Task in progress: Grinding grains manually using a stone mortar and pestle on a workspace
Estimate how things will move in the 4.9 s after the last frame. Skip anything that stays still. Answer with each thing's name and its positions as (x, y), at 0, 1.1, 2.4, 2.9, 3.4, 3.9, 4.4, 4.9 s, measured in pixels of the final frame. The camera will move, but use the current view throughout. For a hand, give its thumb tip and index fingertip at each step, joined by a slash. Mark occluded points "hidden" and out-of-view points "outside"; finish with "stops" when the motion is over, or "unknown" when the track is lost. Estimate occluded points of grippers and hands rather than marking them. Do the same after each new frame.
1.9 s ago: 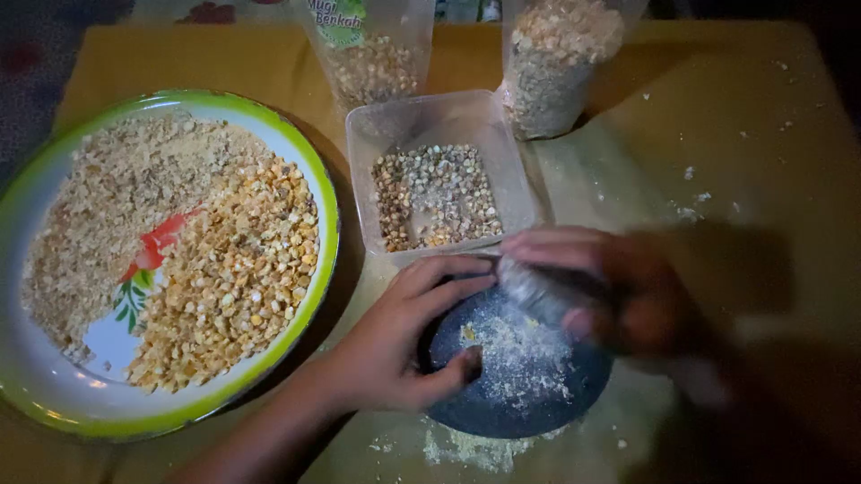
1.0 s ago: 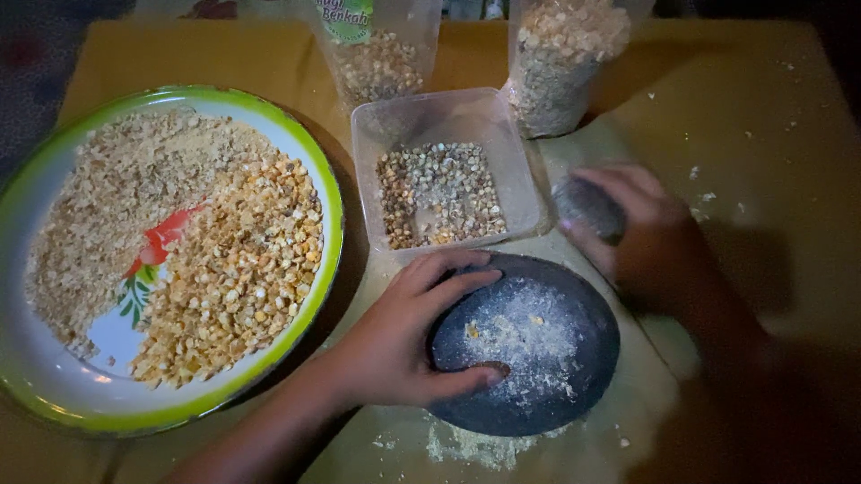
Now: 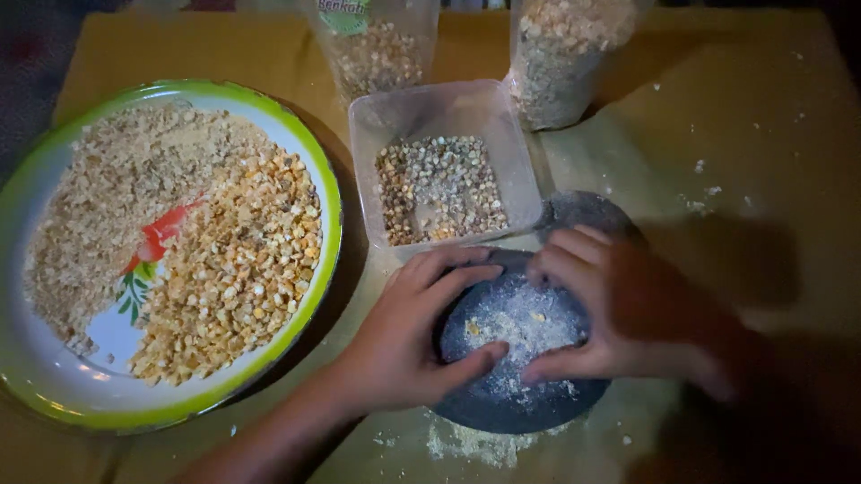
right hand: (524, 386)/(533, 287) (534, 311)/(523, 283) (580, 431)/(517, 287) (556, 376)/(510, 279) (574, 315)/(524, 298) (568, 298)/(534, 263) (578, 421)/(512, 264) (549, 388)/(505, 248)

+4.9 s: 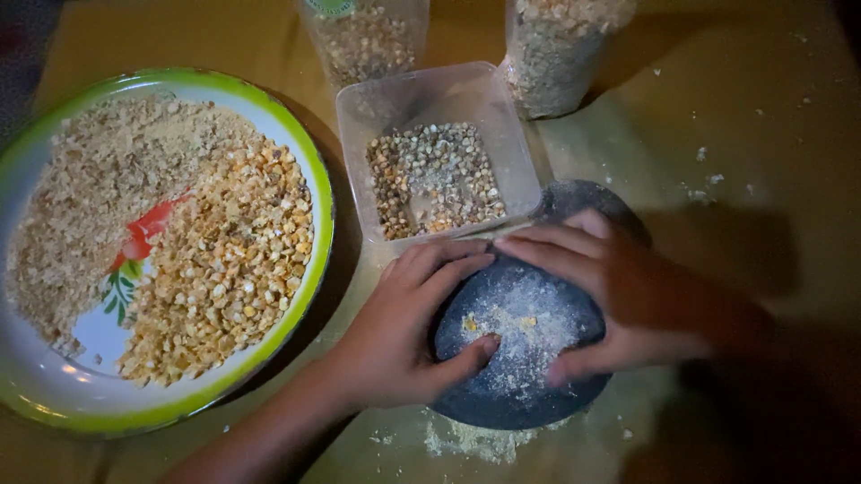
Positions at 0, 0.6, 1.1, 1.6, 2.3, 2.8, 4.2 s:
right hand: (548, 384)/(503, 241) (515, 426)/(481, 249) (510, 425)/(481, 249) (565, 400)/(527, 232) (562, 377)/(514, 251) (553, 333)/(520, 258) (531, 355)/(499, 261)

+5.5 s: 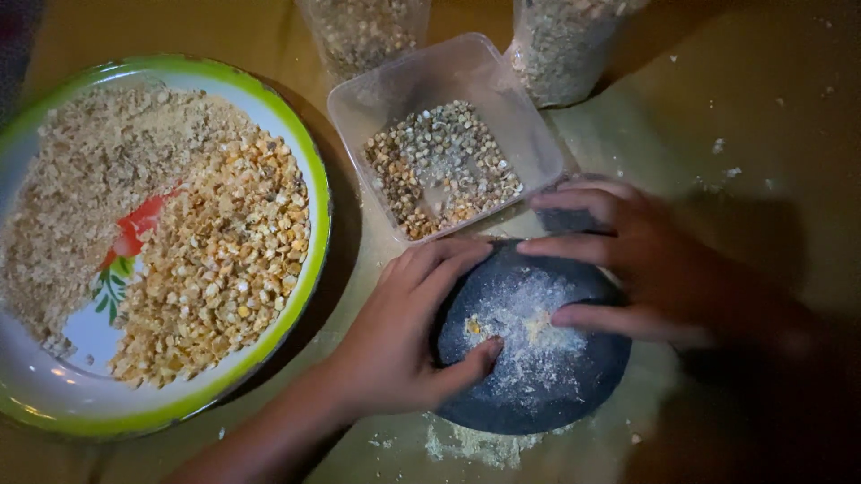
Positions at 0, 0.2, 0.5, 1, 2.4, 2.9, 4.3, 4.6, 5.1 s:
pale crushed corn flake: (538, 321) (535, 323) (537, 321) (536, 327) (555, 333) (559, 332) hidden hidden hidden
left hand: (497, 346)/(492, 251) (500, 348)/(495, 254) (500, 347)/(496, 258) (499, 348)/(495, 259) (547, 342)/(554, 329) (558, 345)/(558, 335) (266, 197)/(266, 181) (233, 204)/(241, 198) (225, 202)/(238, 187)
right hand: (558, 326)/(529, 251) (542, 331)/(508, 256) (557, 322)/(539, 305) (565, 329)/(540, 318) (545, 255)/(557, 258) (546, 256)/(558, 260) (555, 255)/(560, 258) stops

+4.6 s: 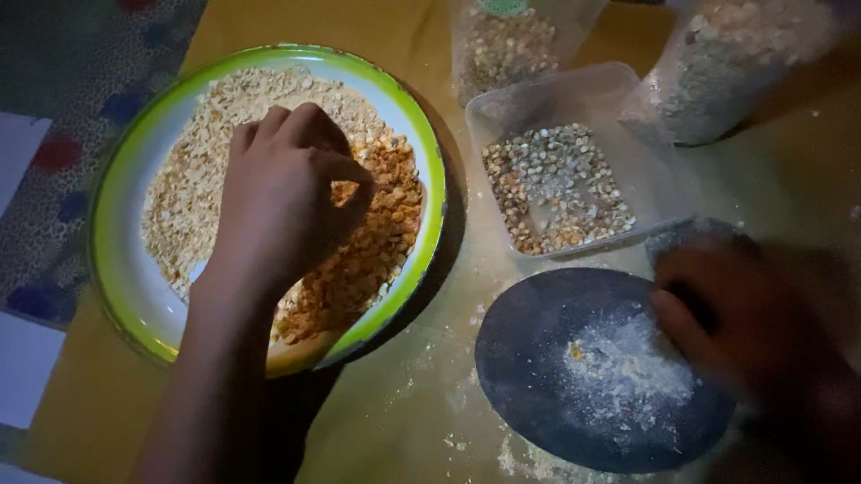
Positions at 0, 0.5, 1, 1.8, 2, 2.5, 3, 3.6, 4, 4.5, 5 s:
left hand: (366, 191)/(372, 187) (360, 188)/(374, 177) (576, 384)/(561, 351) (605, 438)/(592, 355) (600, 440)/(600, 361) (596, 446)/(606, 351) (589, 460)/(611, 341) (579, 465)/(625, 348) (585, 463)/(634, 340) (585, 455)/(642, 328) (572, 446)/(601, 358)
right hand: (657, 299)/(663, 294) (660, 298)/(666, 297) (659, 298)/(664, 297) (636, 397)/(642, 292) (629, 373)/(640, 290) (639, 340)/(658, 287) (627, 425)/(667, 315) (592, 365)/(651, 329) (599, 399)/(646, 332) (599, 384)/(655, 327) (638, 383)/(665, 320)

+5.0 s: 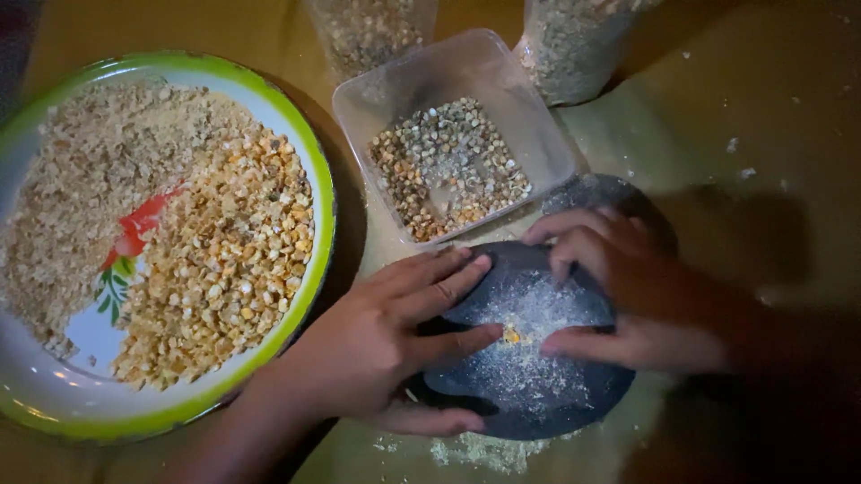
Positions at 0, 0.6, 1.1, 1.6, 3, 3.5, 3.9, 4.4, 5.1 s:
yellow crushed corn flake: (511, 335) (511, 335) (511, 335) (511, 335) (528, 342) (538, 340) hidden hidden hidden
left hand: (480, 428)/(496, 335) (492, 401)/(510, 307) (505, 411)/(521, 296) (505, 423)/(504, 260) (529, 353)/(533, 326) (539, 340)/(527, 342) (514, 312)/(478, 319) (227, 184)/(218, 189) (204, 234)/(214, 249)
right hand: (546, 348)/(561, 281) (558, 318)/(580, 265) (529, 287)/(562, 256) (466, 352)/(524, 295) (546, 315)/(557, 302) (554, 294)/(562, 301) (555, 281)/(552, 297) (557, 280)/(552, 294) (570, 292)/(581, 296)

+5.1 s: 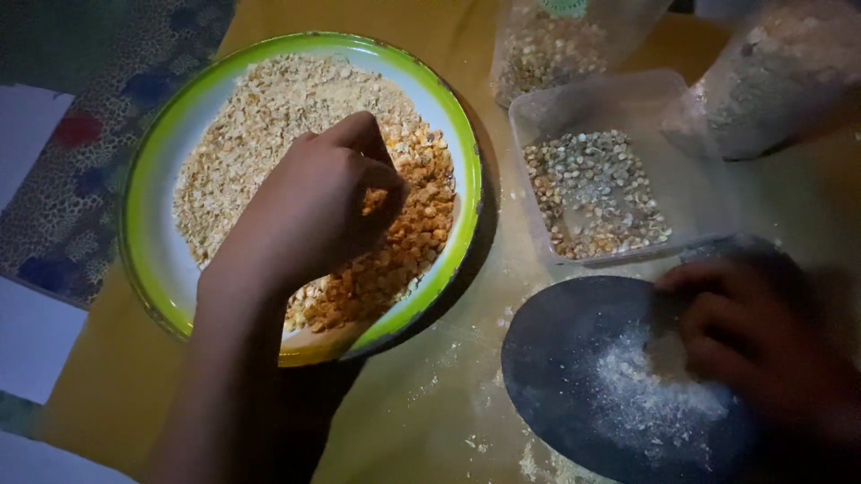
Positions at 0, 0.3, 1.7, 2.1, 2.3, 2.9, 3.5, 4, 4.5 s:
left hand: (379, 207)/(384, 221) (385, 191)/(432, 184) (663, 402)/(661, 359) (678, 393)/(667, 375) (678, 395)/(672, 378) (703, 385)/(671, 387) (594, 280)/(578, 274) (414, 183)/(418, 189) (387, 165)/(387, 180)
right hand: (686, 349)/(696, 356) (681, 363)/(697, 352) (674, 371)/(701, 359) (671, 374)/(706, 372) (677, 374)/(706, 377) (682, 374)/(707, 373) (675, 365)/(698, 374) (674, 373)/(686, 369) (680, 364)/(706, 365)

